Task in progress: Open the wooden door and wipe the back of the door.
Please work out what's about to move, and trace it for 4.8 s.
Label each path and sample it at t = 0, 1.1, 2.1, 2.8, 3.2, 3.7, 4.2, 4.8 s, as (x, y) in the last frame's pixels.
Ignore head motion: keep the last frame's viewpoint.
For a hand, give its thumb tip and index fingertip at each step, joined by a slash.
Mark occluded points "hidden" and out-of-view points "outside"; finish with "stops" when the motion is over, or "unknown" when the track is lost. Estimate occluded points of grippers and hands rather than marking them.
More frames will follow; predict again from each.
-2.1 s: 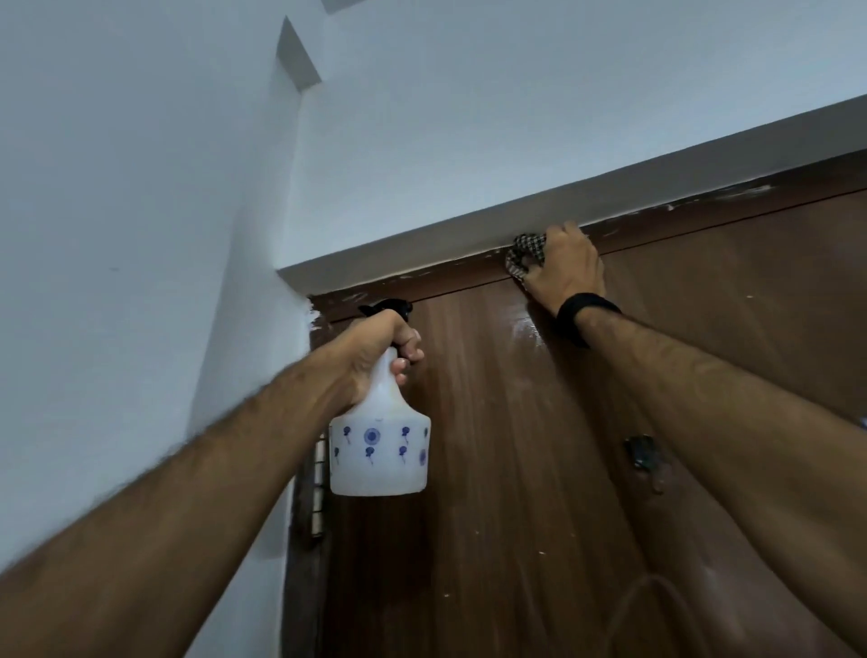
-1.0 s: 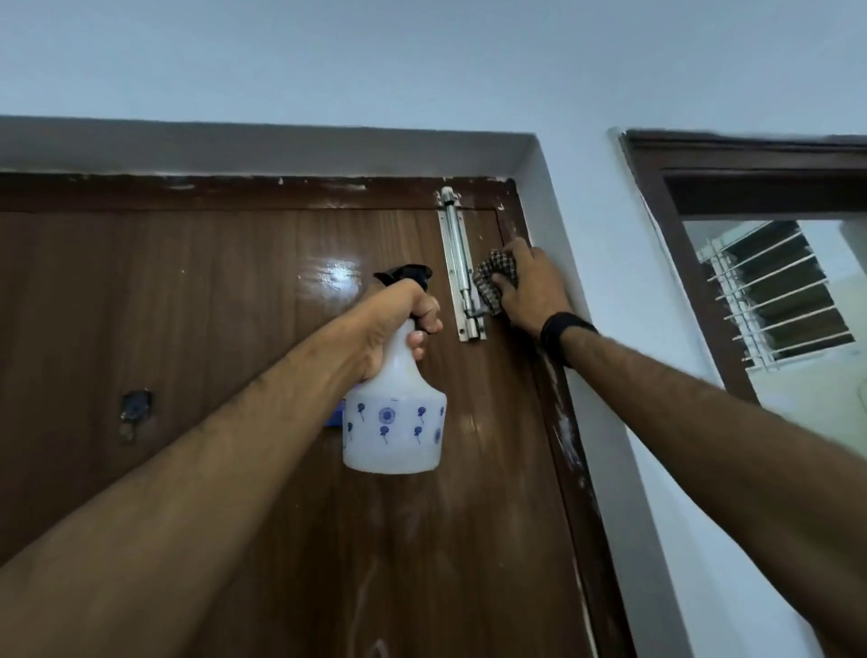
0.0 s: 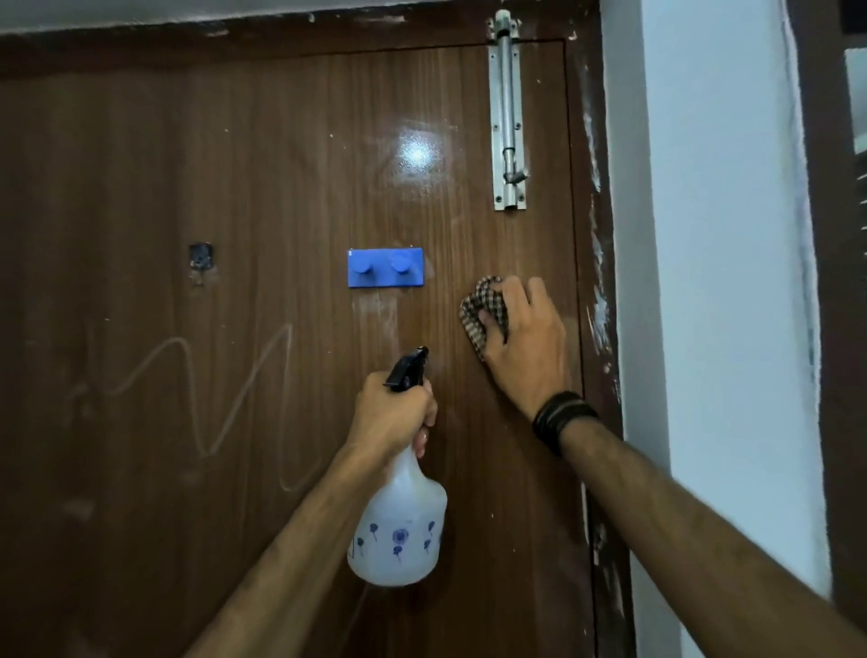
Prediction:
white spray bottle with blue flowers and black nozzle: (400, 505) (262, 492) (172, 576) (106, 597) (77, 593) (31, 582) outside outside
black and white checkered cloth: (484, 313) (321, 321) (269, 410) (221, 408) (197, 437) (133, 371) (100, 321) (54, 327)
left hand: (426, 405)/(434, 404) (298, 394)/(303, 383) (228, 466)/(229, 464) (161, 495)/(165, 477) (135, 483)/(137, 470) (91, 476)/(93, 459) (62, 497)/(54, 486) (2, 523)/(5, 502)
right hand: (487, 317)/(498, 297) (323, 331)/(324, 305) (278, 423)/(267, 395) (238, 419)/(220, 393) (218, 458)/(184, 431) (155, 382)/(132, 355) (116, 323)/(104, 300) (66, 333)/(59, 310)

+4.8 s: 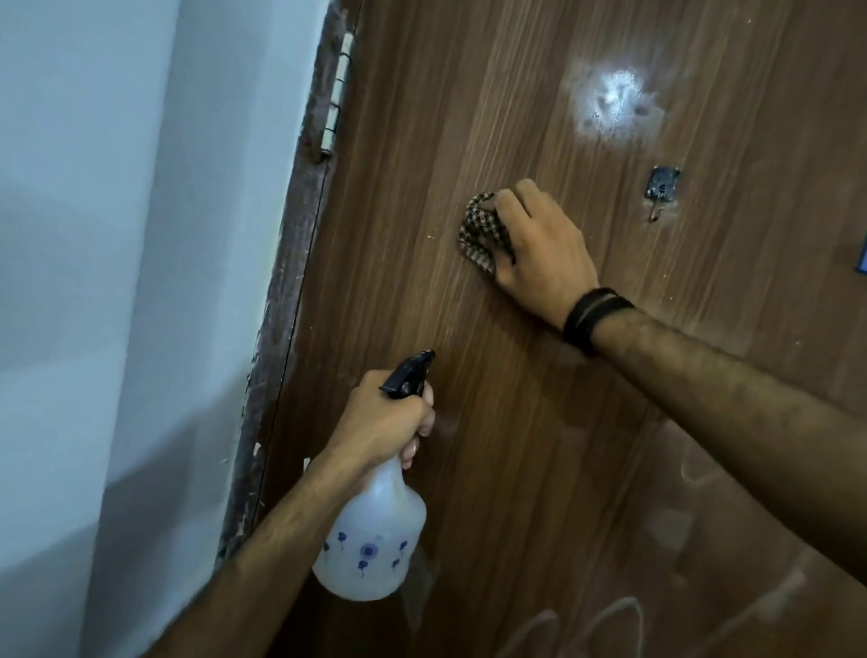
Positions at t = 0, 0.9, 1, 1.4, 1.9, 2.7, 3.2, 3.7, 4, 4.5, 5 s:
white spray bottle with blue flowers and black nozzle: (375, 516) (294, 577) (291, 573) (269, 576) (236, 639) outside outside outside outside outside outside
black and white checkered cloth: (484, 231) (398, 443) (395, 441) (360, 393) (331, 357) (473, 559) (417, 539) (416, 538) outside outside (554, 619)
left hand: (423, 425)/(434, 406) (338, 484)/(348, 466) (333, 480)/(344, 467) (307, 487)/(315, 469) (276, 541)/(286, 517) outside outside outside outside outside outside
right hand: (494, 240)/(497, 213) (420, 478)/(400, 433) (416, 476)/(401, 432) (375, 420)/(365, 389) (348, 382)/(339, 350) (481, 574)/(489, 549) (433, 564)/(426, 529) (428, 565)/(427, 531) outside/(415, 652) outside (570, 638)/(567, 612)

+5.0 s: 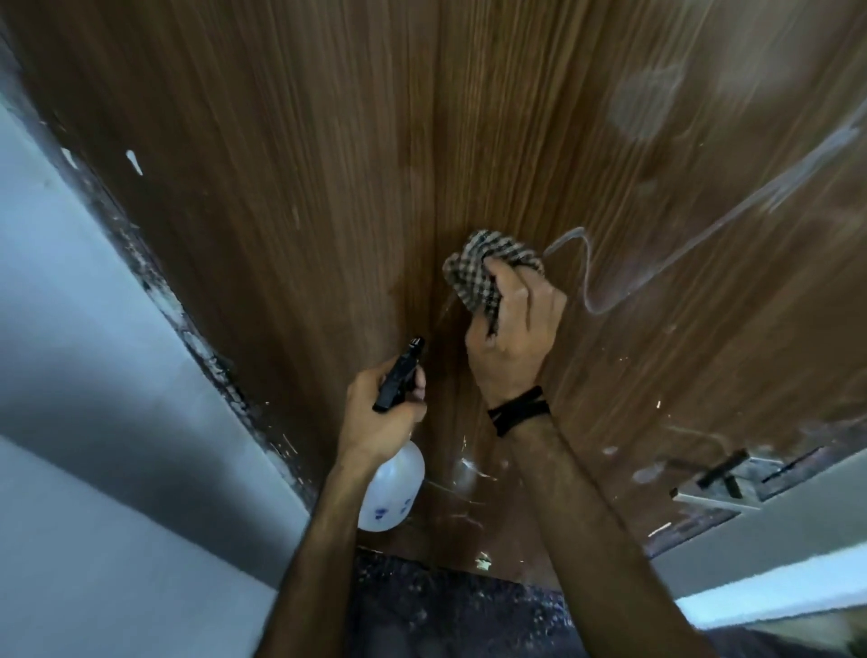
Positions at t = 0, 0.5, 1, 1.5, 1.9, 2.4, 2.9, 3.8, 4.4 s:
white spray bottle with blue flowers and black nozzle: (393, 472) (362, 488) (354, 475) (446, 441) (494, 438) (492, 436) (506, 366) (513, 356) (645, 325)
black and white checkered cloth: (485, 269) (453, 281) (457, 347) (539, 357) (588, 285) (544, 248) (649, 76) (665, 254) outside
left hand: (415, 407)/(422, 389) (383, 422)/(387, 404) (385, 418)/(392, 405) (483, 382)/(487, 367) (521, 372)/(532, 356) (504, 356)/(519, 339) (530, 281)/(548, 257) (579, 282)/(592, 263) (724, 235)/(747, 213)
right hand: (505, 283)/(498, 257) (469, 303)/(466, 269) (467, 368)/(466, 338) (543, 375)/(549, 345) (599, 303)/(604, 274) (548, 275)/(558, 241) (653, 109)/(687, 44) (671, 285)/(689, 241) outside

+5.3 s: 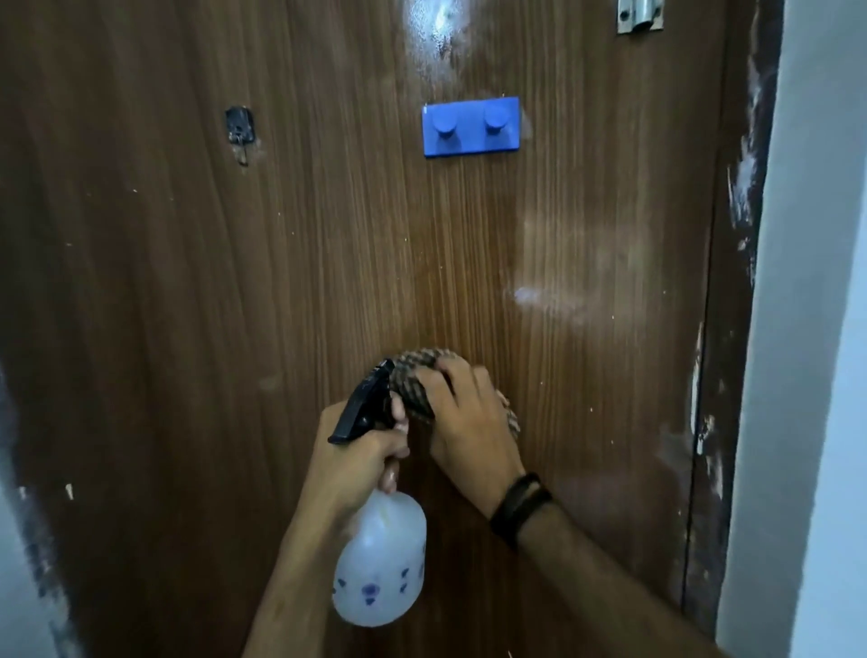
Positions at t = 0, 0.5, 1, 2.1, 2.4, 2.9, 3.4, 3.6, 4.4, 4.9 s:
white spray bottle with blue flowers and black nozzle: (381, 535) (433, 614) outside (614, 583) outside outside outside outside outside outside
black and white checkered cloth: (423, 380) (527, 407) (641, 421) (683, 369) (611, 556) (549, 522) (460, 525) (426, 650) outside outside
left hand: (403, 448)/(406, 422) (470, 529)/(476, 512) (554, 587)/(563, 567) (633, 493)/(649, 473) (585, 613)/(595, 586) outside/(531, 648) outside outside outside outside
right hand: (437, 408)/(422, 372) (540, 438)/(541, 398) (654, 438)/(664, 413) (701, 399)/(707, 359) (631, 582)/(619, 546) (563, 542)/(552, 517) (480, 541)/(465, 516) outside/(421, 637) outside outside

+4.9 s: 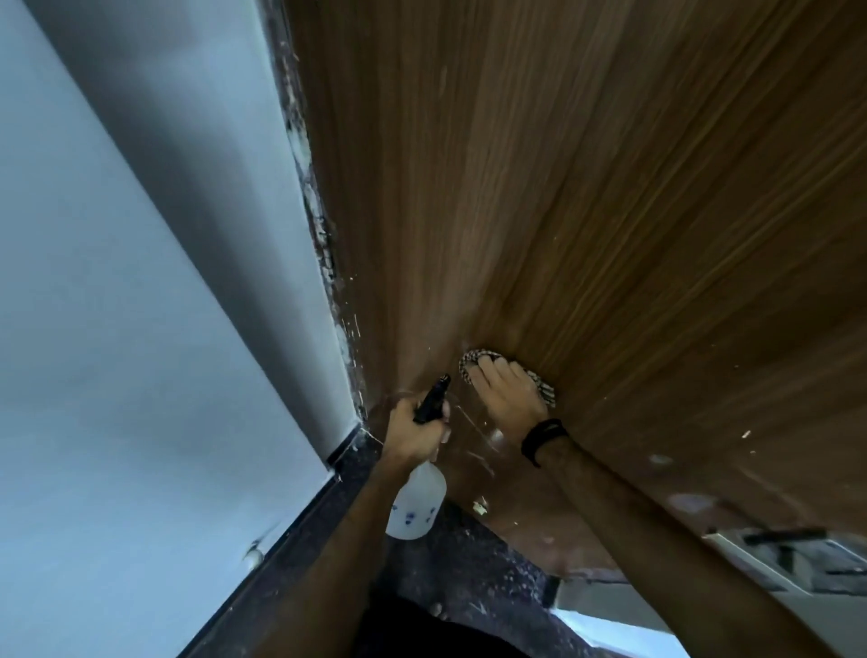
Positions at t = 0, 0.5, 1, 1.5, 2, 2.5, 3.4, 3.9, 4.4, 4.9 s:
white spray bottle with blue flowers and black nozzle: (417, 488) (363, 448) (314, 398) (286, 355) (271, 280) (258, 179) outside outside (623, 115) (643, 353)
black and white checkered cloth: (486, 364) (442, 339) (372, 283) (331, 220) (298, 124) outside hidden hidden outside outside
left hand: (434, 430)/(446, 423) (379, 397)/(390, 387) (328, 349)/(335, 339) (301, 312)/(303, 293) (287, 227)/(284, 203) (271, 98)/(274, 65) unknown
right hand: (486, 383)/(477, 365) (438, 359)/(431, 346) (367, 303)/(371, 299) (336, 238)/(329, 226) (296, 145)/(286, 128) (314, 27)/outside unknown

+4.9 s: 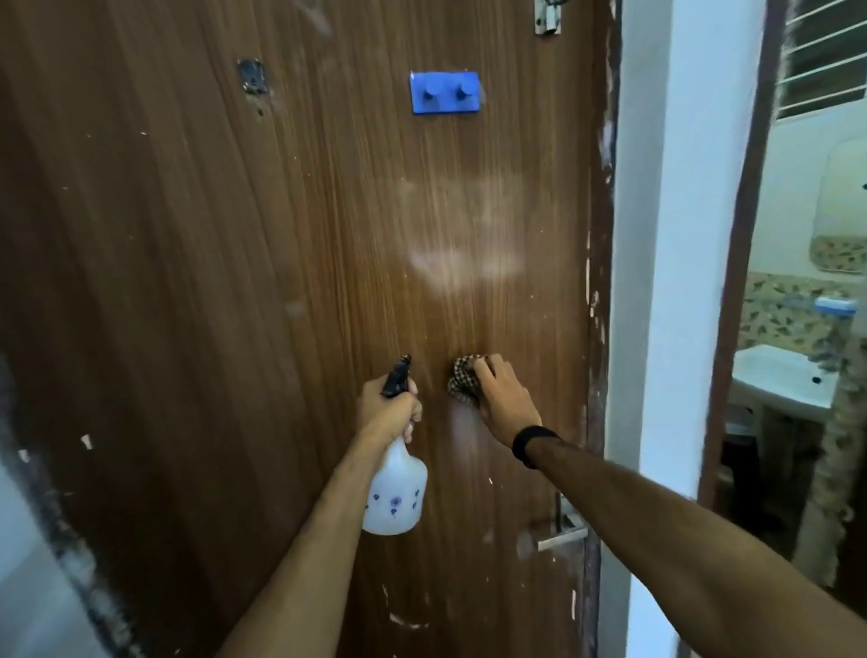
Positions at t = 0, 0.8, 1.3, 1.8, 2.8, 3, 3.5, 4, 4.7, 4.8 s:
white spray bottle with blue flowers and black nozzle: (394, 475) (288, 451) (320, 506) (446, 536) (558, 508) (551, 499) (555, 447) (514, 528) (472, 626) (465, 630)
black and white checkered cloth: (466, 379) (279, 248) (375, 331) (511, 373) (575, 462) (575, 390) (577, 359) (555, 414) (488, 472) (480, 467)
left hand: (408, 416)/(416, 400) (284, 380)/(289, 358) (327, 439)/(335, 418) (454, 483)/(461, 463) (564, 471)/(575, 455) (562, 462)/(570, 446) (567, 408)/(574, 393) (517, 484)/(521, 470) (471, 573)/(477, 562) (465, 574)/(469, 565)
right hand: (481, 397)/(475, 368) (312, 273)/(291, 240) (399, 356)/(384, 325) (520, 391)/(523, 369) (576, 480)/(585, 459) (580, 399)/(590, 383) (579, 368)/(590, 351) (555, 429)/(569, 409) (486, 477)/(500, 471) (478, 474)/(492, 465)

